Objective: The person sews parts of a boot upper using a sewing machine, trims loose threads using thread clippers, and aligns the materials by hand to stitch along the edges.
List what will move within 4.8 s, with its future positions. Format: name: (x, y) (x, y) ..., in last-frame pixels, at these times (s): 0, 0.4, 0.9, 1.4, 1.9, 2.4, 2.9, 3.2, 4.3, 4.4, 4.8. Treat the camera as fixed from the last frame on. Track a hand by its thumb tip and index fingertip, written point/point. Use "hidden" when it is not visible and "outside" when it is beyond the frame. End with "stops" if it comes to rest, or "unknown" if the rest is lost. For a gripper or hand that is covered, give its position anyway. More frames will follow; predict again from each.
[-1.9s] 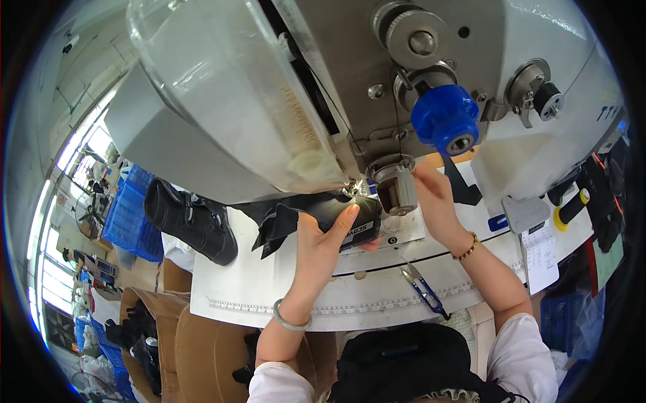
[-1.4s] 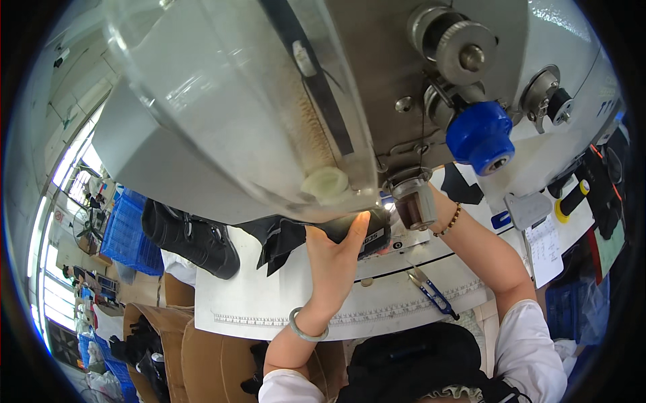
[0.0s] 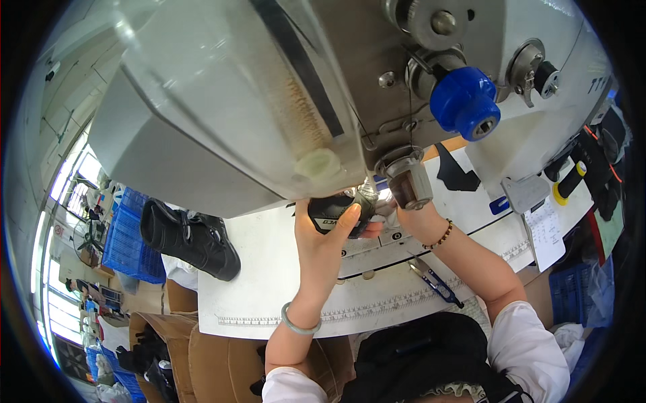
black boot upper: (333, 210) (330, 207) (327, 206) (327, 206) (326, 203) (324, 204) (326, 205) (325, 207) (322, 206) stops
blue-handled thread clippers: (434, 280) (434, 280) (434, 280) (434, 280) (435, 231) (415, 225) (397, 228) (391, 221) stops
left hand: (353, 209)/(342, 195) (352, 206)/(342, 194) (339, 205)/(344, 199) (349, 206)/(356, 203) (344, 202)/(359, 206) (344, 204)/(360, 206) (352, 206)/(364, 208) (355, 209)/(363, 214) (347, 203)/(356, 214) (345, 204)/(355, 214) (341, 200)/(353, 214)
right hand: (390, 159)/(388, 163) (392, 159)/(387, 164) (391, 157)/(384, 159) (423, 255)/(432, 241) (440, 246)/(436, 225) (406, 237)/(396, 208) (392, 241)/(388, 209) (390, 236)/(392, 207) (386, 234)/(385, 203) (391, 236)/(388, 206) (395, 241)/(389, 208)

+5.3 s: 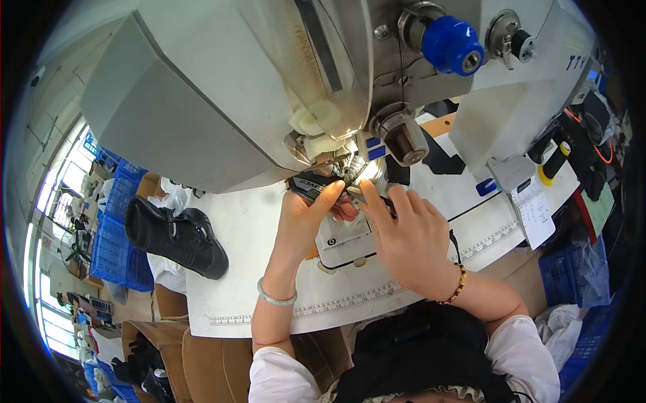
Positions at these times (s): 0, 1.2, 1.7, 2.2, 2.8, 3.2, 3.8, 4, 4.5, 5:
black boot upper: (311, 185) (310, 187) (310, 184) (310, 179) (310, 179) (320, 185) (326, 186) (325, 186) (298, 194) (303, 189)
blue-handled thread clippers: (373, 199) (368, 190) (363, 190) (359, 191) (359, 193) (361, 193) (359, 192) (356, 190) (369, 188) (359, 190)
left hand: (338, 181)/(347, 195) (332, 180)/(338, 191) (331, 177)/(338, 190) (330, 177)/(335, 187) (327, 174)/(333, 183) (302, 167)/(321, 161) (312, 176)/(332, 182) (313, 172)/(332, 176) (325, 184)/(335, 185) (322, 179)/(332, 185)
right hand: (382, 219)/(373, 186) (380, 209)/(375, 185) (375, 207)/(373, 183) (377, 211)/(371, 179) (372, 207)/(370, 181) (367, 207)/(371, 186) (373, 212)/(371, 187) (373, 208)/(371, 185) (385, 208)/(377, 187) (371, 209)/(368, 182)

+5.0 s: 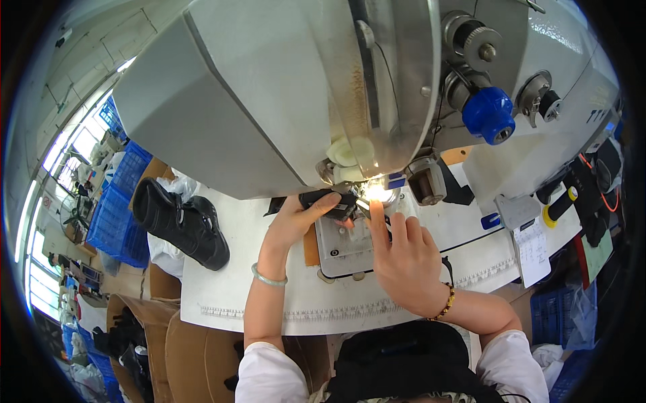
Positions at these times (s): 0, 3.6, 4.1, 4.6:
black boot upper: (317, 200) (332, 204) (282, 211) (283, 235)
left hand: (337, 194)/(345, 201) (334, 190)/(347, 196) (342, 197)/(343, 196) (332, 232)/(339, 209)

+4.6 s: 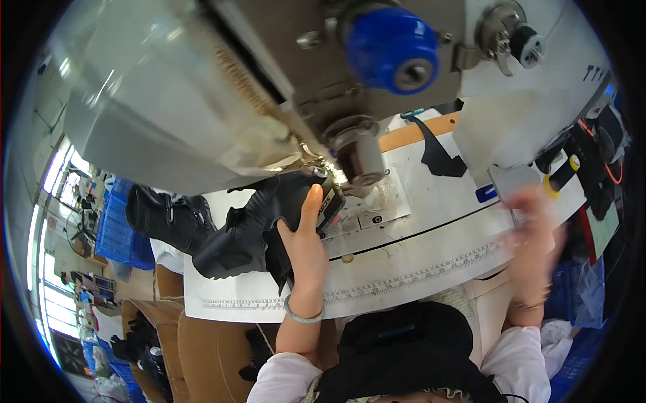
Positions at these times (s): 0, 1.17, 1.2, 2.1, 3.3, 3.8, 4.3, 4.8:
black boot upper: (262, 224) (264, 224) (263, 224) (259, 223) (253, 221) (245, 219) stops
blue-handled thread clippers: hidden (363, 188) (362, 187) (359, 237) (359, 225) (353, 227) (345, 222) (334, 224)
left hand: (312, 216)/(316, 191) (332, 199)/(328, 197) (332, 199)/(327, 196) (315, 227)/(320, 188) (322, 207)/(314, 172) (311, 183)/(323, 177) (311, 184)/(320, 177) (327, 206)/(311, 177)
right hand: (490, 229)/(505, 188) (368, 205)/(374, 185) (367, 206)/(373, 185) (363, 212)/(338, 198) (361, 214)/(339, 195) (358, 214)/(330, 195) (357, 212)/(329, 190) (350, 214)/(321, 190)

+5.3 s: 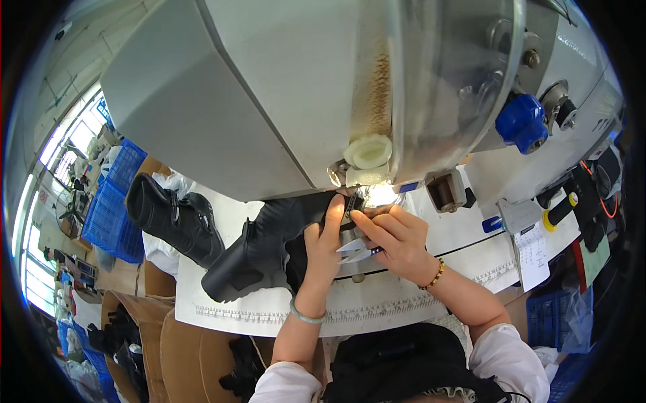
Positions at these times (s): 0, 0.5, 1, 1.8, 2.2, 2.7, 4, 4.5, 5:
black boot upper: (271, 244) (271, 244) (289, 263) (308, 280) (306, 277) (304, 278) (299, 268) (313, 287) (350, 293)
blue-handled thread clippers: (363, 250) (385, 249) (365, 243) (393, 260) (391, 259) (386, 252) (373, 248) (378, 249) (388, 247)
left hand: (361, 226)/(342, 195) (346, 217)/(346, 203) (231, 294)/(239, 283) (356, 207)/(354, 197) (349, 205)/(354, 200) (340, 197)/(339, 186) (294, 142)/(296, 127) (325, 195)/(328, 180) (342, 211)/(341, 193)
right hand: (374, 240)/(359, 214) (363, 237)/(360, 216) (343, 247)/(322, 227) (385, 237)/(372, 225) (387, 239)/(374, 222) (386, 236)/(371, 218) (379, 235)/(361, 215) (383, 240)/(363, 213) (366, 255)/(362, 239)

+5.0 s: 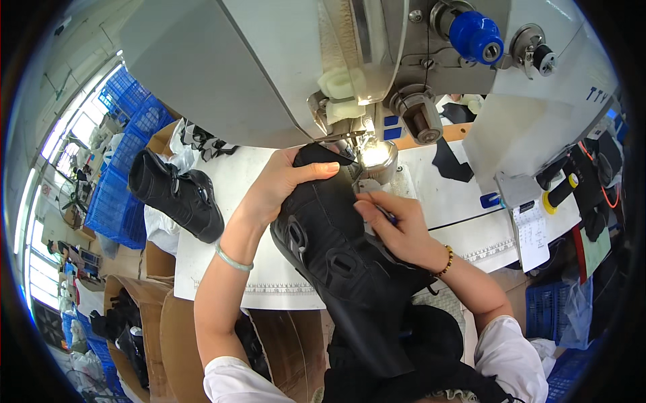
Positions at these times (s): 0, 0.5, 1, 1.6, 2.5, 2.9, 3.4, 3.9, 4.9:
black boot upper: (343, 257) (352, 251) (348, 248) (343, 244) (392, 219) (401, 217) (401, 217) (393, 217) (391, 223)
blue-handled thread clippers: (382, 212) (381, 215) (376, 210) (402, 229) hidden hidden hidden hidden hidden
left hand: (334, 173)/(335, 157) (337, 173)/(338, 157) (331, 167)/(336, 158) (328, 164)/(332, 160) (345, 178)/(345, 169) (355, 189)/(354, 175) (354, 188)/(350, 178) (349, 182)/(347, 171) (346, 171)/(337, 162)
right hand: (359, 219)/(356, 203) (376, 205)/(360, 181) (387, 202)/(358, 176) (392, 239)/(380, 202) (497, 249)/(498, 240) (522, 179)/(524, 175) (402, 186)/(413, 189) (403, 189)/(412, 187) (393, 194)/(409, 192)

